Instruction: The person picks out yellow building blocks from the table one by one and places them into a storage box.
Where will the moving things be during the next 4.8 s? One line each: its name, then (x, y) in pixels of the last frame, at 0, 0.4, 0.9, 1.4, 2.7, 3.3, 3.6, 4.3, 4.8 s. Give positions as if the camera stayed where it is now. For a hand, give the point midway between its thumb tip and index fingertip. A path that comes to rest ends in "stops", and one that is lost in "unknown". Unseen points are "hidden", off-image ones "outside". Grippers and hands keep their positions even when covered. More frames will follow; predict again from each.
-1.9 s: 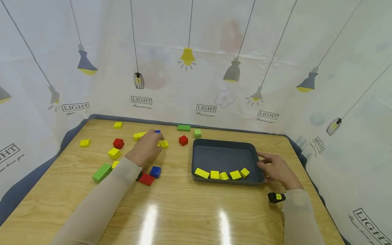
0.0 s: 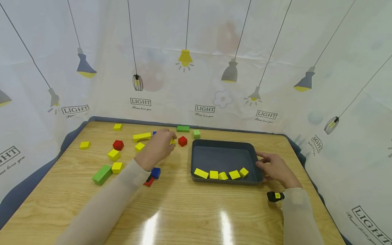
small yellow block: (173, 142) (189, 143) (210, 148) (234, 159) (233, 168) stops
left hand: (177, 142) (192, 143) (212, 148) (234, 157) (217, 153) (198, 143) (188, 141) (176, 145) (171, 146)

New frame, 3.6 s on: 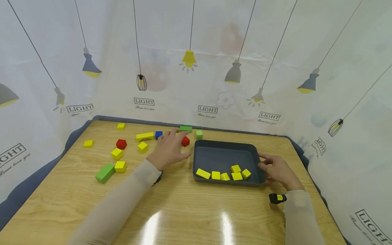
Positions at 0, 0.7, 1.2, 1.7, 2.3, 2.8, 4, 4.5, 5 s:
small yellow block: (166, 145) (168, 146) (169, 146) (168, 148) (171, 148) (173, 145) (206, 151) (220, 159) (225, 165)
left hand: (191, 142) (178, 145) (173, 146) (172, 148) (174, 147) (177, 146) (208, 151) (220, 158) (225, 164)

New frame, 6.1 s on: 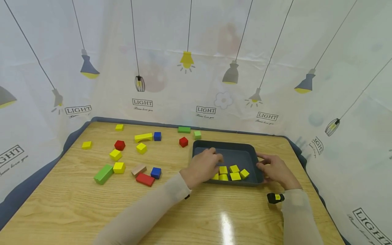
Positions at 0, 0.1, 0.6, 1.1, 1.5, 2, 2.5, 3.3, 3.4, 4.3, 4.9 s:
yellow cube: (119, 167) (119, 167) (119, 167) (119, 167) (119, 167) (119, 167) (122, 165) (130, 160) (132, 160) (159, 154) (180, 151)
left hand: (220, 163) (217, 162) (197, 155) (168, 154) (144, 158) (133, 163) (131, 164) (139, 161) (140, 160) (166, 153) (187, 152)

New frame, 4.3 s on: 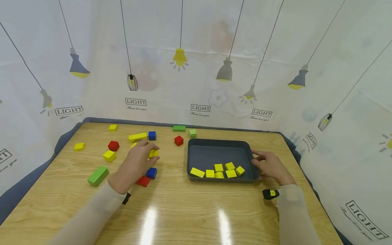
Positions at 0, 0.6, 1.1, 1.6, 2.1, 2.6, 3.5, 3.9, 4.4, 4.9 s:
yellow cube: (154, 154) (176, 151) (193, 147) (197, 150) (197, 155) stops
long yellow block: (138, 137) (138, 137) (138, 137) (138, 137) (138, 137) (138, 137) (138, 137) (141, 136) (143, 139) (145, 142)
left hand: (161, 153) (183, 151) (198, 148) (202, 148) (194, 144) (176, 140) (149, 136) (145, 138) (145, 140) (146, 142)

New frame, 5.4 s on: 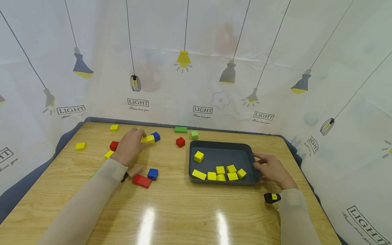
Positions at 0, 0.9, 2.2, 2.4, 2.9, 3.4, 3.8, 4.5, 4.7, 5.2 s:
long yellow block: (147, 140) (159, 138) (192, 145) (199, 146) (212, 152) (214, 157) (212, 160) stops
left hand: (149, 140) (160, 139) (191, 146) (197, 147) (209, 152) (211, 156) (211, 156) (190, 150) (182, 149) (160, 145)

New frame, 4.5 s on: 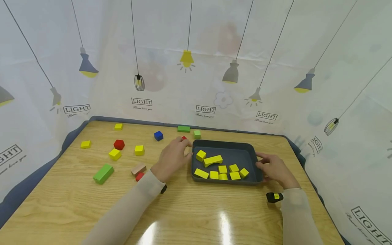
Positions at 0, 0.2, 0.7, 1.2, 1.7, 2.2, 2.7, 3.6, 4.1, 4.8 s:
yellow cube: (140, 150) (140, 150) (140, 149) (141, 148) (141, 148) (148, 146) (162, 145) (196, 155) (200, 160) (199, 165)
left hand: (192, 149) (185, 148) (163, 144) (149, 146) (147, 148) (154, 146) (168, 145) (201, 155) (204, 160) (187, 154)

